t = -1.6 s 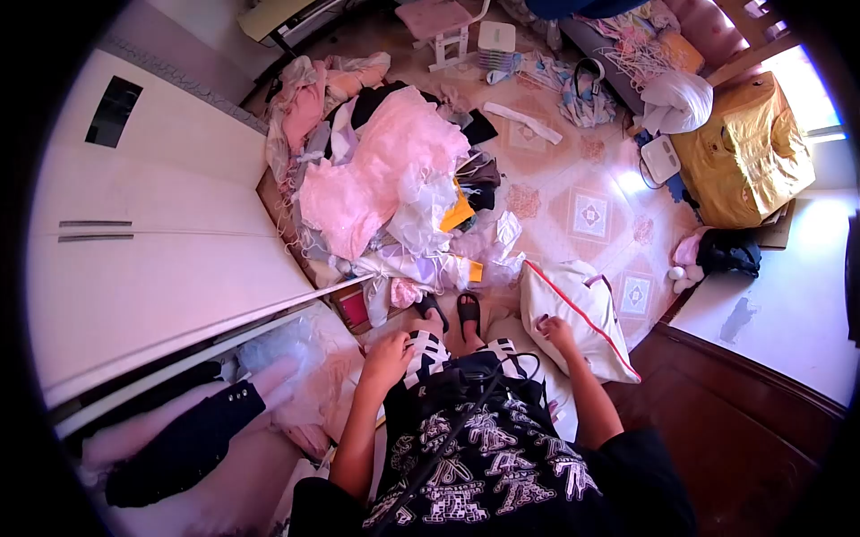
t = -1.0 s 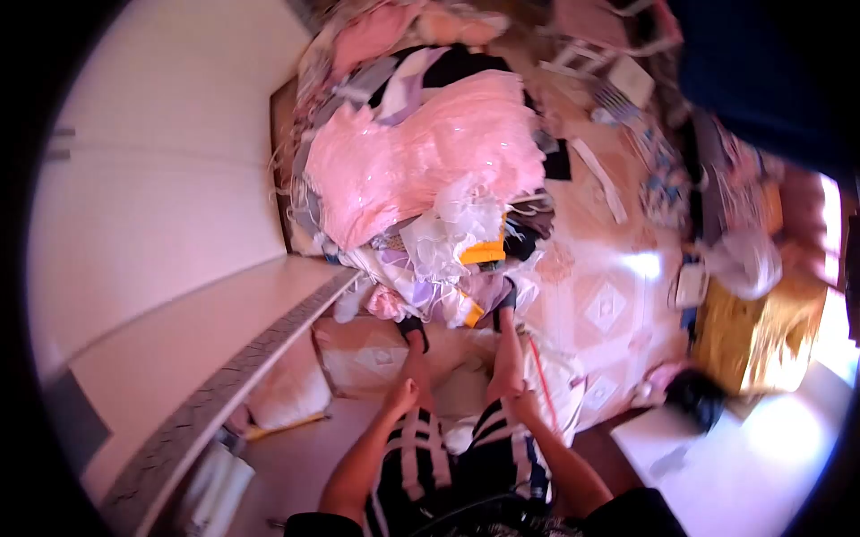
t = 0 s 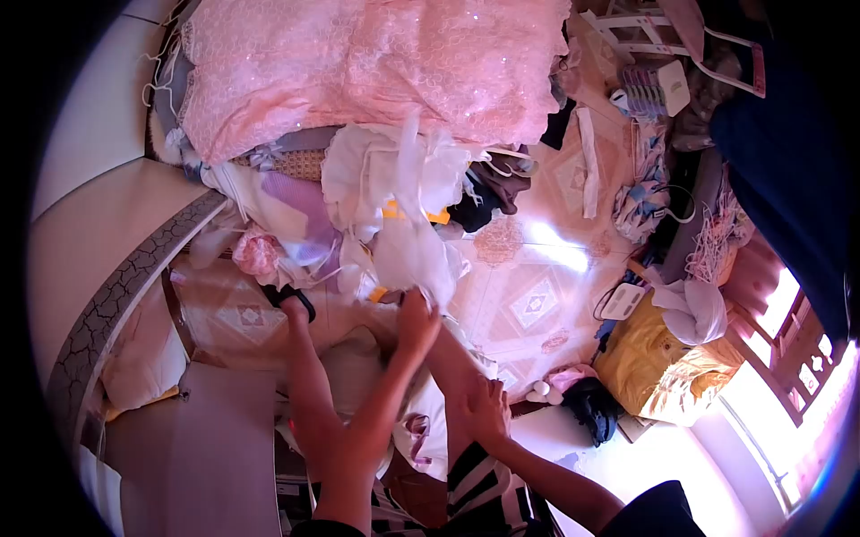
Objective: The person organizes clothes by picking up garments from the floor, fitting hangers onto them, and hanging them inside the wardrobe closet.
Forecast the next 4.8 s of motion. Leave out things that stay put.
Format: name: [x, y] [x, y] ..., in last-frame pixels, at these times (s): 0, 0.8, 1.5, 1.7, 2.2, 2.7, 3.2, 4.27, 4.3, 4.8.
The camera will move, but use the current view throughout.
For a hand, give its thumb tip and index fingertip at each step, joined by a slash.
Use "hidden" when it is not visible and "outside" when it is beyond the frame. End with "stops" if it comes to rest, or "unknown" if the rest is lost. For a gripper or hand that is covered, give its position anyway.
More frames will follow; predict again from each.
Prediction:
sheer white fabric: [410, 242] [357, 334] [493, 340] [500, 328] [424, 268] [444, 96] [349, 227] [327, 525] [349, 529] [347, 493]
white satin garment: [365, 172] [365, 172] [365, 172] [365, 172] [365, 172] [365, 172] [398, 171] [335, 474] [348, 485] [349, 483]
small white garment with straps: [402, 260] [402, 260] [402, 260] [402, 260] [402, 260] [402, 260] [402, 260] [402, 260] [402, 260] [372, 262]
left hand: [435, 299]/[427, 292] [315, 415]/[325, 419] [435, 324]/[442, 320] [409, 294]/[412, 291] [247, 195]/[254, 194] [197, 145]/[211, 132] [277, 345]/[283, 346] [224, 441]/[233, 424] [229, 446]/[238, 428] [272, 457]/[274, 443]
right hand: [466, 395]/[485, 373] [392, 344]/[385, 336] [561, 407]/[537, 390] [608, 409]/[602, 390] [602, 260]/[577, 253] [586, 137]/[572, 128] [433, 192]/[433, 191] [386, 313]/[384, 315] [386, 309]/[385, 311] [383, 267]/[382, 268]

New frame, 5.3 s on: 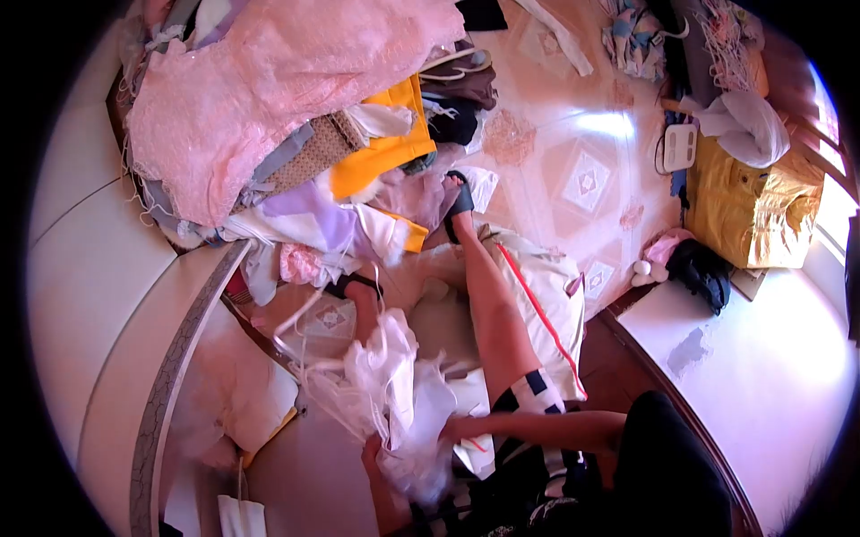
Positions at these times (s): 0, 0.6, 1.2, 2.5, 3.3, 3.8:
sheer white fabric: [419, 436] [601, 352] hidden hidden hidden hidden
white satin garment: [419, 409] [609, 333] hidden hidden hidden hidden
small white garment with straps: [376, 376] [642, 311] hidden hidden hidden hidden
pink lace dress: [282, 87] [282, 87] [282, 87] [261, 82] outside hidden
left hand: [376, 432]/[377, 412] [472, 414]/[469, 399] [398, 411]/[390, 404] [325, 386]/[330, 370] unknown
right hand: [439, 356]/[430, 353] [611, 378]/[615, 362] [479, 243]/[488, 242] [252, 273]/[256, 253] unknown

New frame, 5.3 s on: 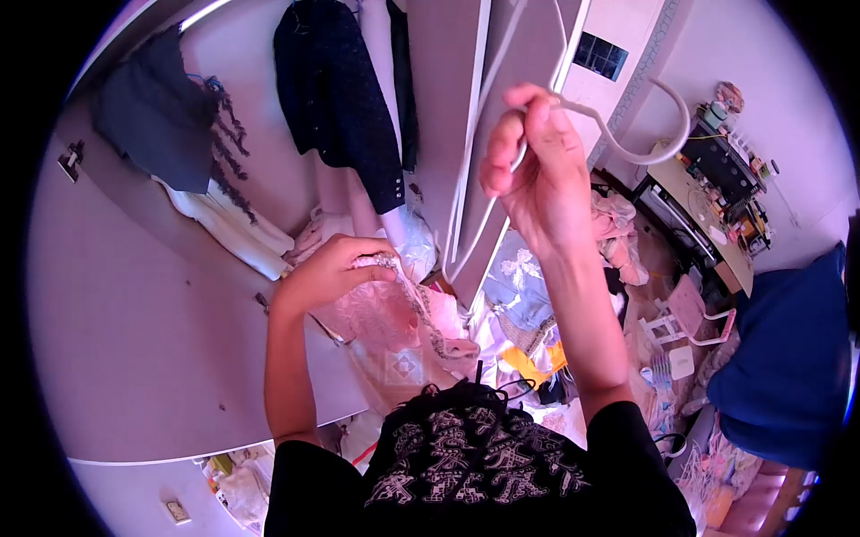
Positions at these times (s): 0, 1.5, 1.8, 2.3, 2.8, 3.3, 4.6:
pink lace dress: [396, 322] [396, 356] [381, 308] [373, 293] [343, 297] [341, 287] [457, 305]
white hanger: [551, 101] [442, 146] [319, 100] [277, 92] [244, 107] [273, 104] [389, 235]
left hand: [393, 275]/[392, 265] [362, 231]/[354, 214] [327, 202]/[319, 213] [304, 190]/[299, 217] [283, 212]/[284, 230] [268, 208]/[264, 215] [429, 325]/[443, 312]
right hand: [559, 100]/[505, 87] [433, 129]/[404, 103] [405, 253]/[404, 229] [345, 321]/[357, 331] [296, 307]/[307, 319] [311, 316]/[318, 355] [481, 207]/[459, 215]

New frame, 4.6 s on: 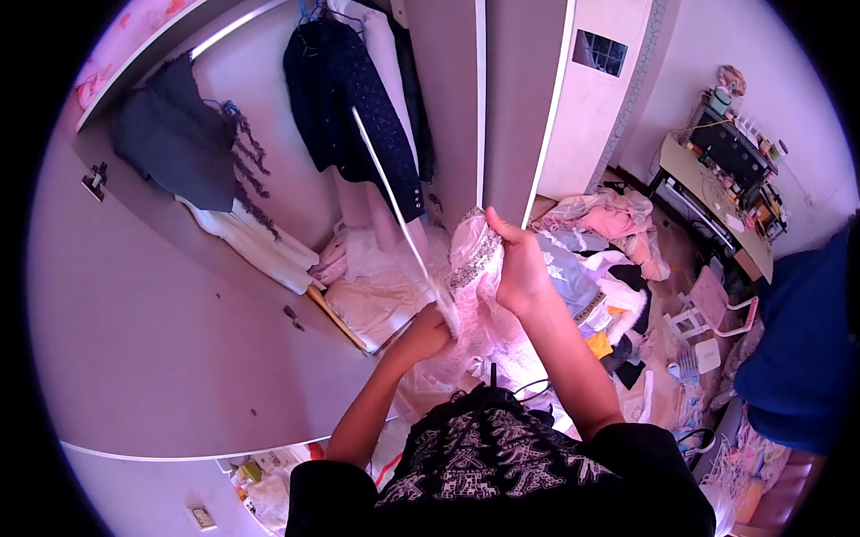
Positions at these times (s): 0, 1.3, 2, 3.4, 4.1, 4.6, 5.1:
pink lace dress: [477, 302] [464, 322] [489, 320] [471, 326] [474, 336] [472, 329] [462, 321]
white hanger: [410, 242] [446, 292] [390, 283] [452, 326] [403, 299] [438, 323] [433, 309]
left hand: [452, 325]/[465, 312] [424, 291]/[418, 321] [411, 287]/[427, 326] [406, 315]/[422, 295] [402, 317]/[414, 334] [424, 319]/[421, 330] [401, 297]/[400, 298]
right hand: [492, 207]/[472, 216] [514, 214]/[483, 236] [528, 221]/[517, 225] [559, 265]/[518, 265] [543, 217]/[548, 242] [543, 217]/[549, 243] [519, 253]/[518, 237]

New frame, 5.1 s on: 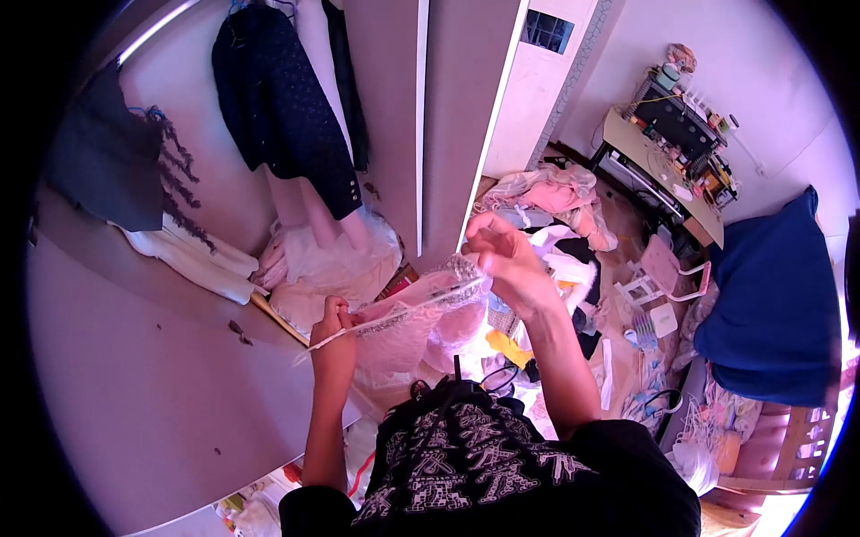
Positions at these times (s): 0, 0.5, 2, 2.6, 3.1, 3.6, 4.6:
pink lace dress: [417, 329] [406, 329] [359, 318] [308, 278] [261, 174] [248, 85] [264, 151]
white hanger: [383, 320] [360, 316] [306, 322] [245, 167] [199, 67] outside outside
left hand: [346, 306]/[345, 307] [319, 299]/[325, 291] [309, 281]/[309, 269] [217, 280]/[227, 279] [235, 248]/[229, 240] [230, 185]/[228, 177] [396, 245]/[399, 239]
right hand: [476, 253]/[472, 233] [466, 284]/[467, 256] [349, 388]/[355, 346] [309, 183]/[317, 185] [239, 65]/[246, 70] [247, 1]/[254, 0] [283, 220]/[320, 172]

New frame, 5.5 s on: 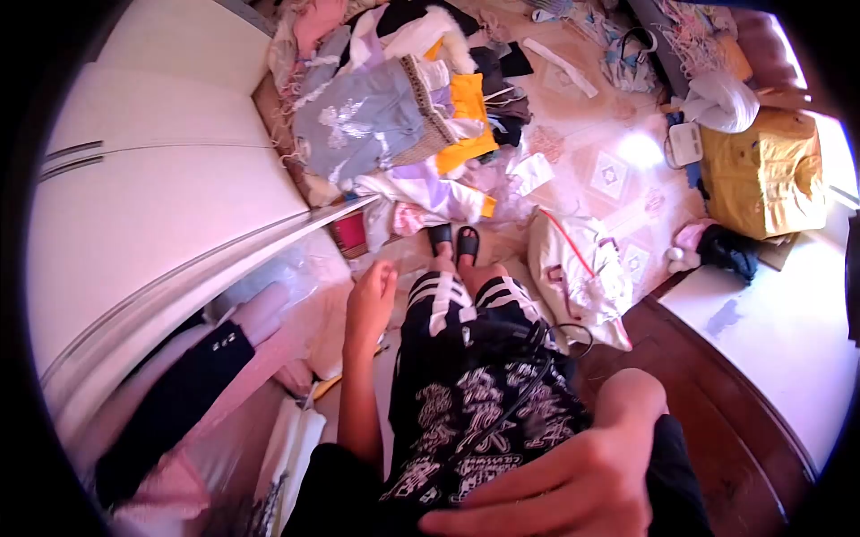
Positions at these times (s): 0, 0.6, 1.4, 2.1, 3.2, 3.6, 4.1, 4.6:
gray-blue sweater with bow: [356, 124] [356, 124] [358, 108] [462, 154] hidden outside outside outside
white hanger: hidden [295, 147] hidden hidden [237, 190] [233, 199] [248, 149] [176, 178]
left hand: [393, 271]/[388, 265] [438, 217]/[438, 220] [392, 139]/[388, 139] [479, 185]/[479, 176] unknown
right hand: outside [499, 203]/[504, 183] [505, 189]/[509, 177] [461, 163]/[461, 170] unknown

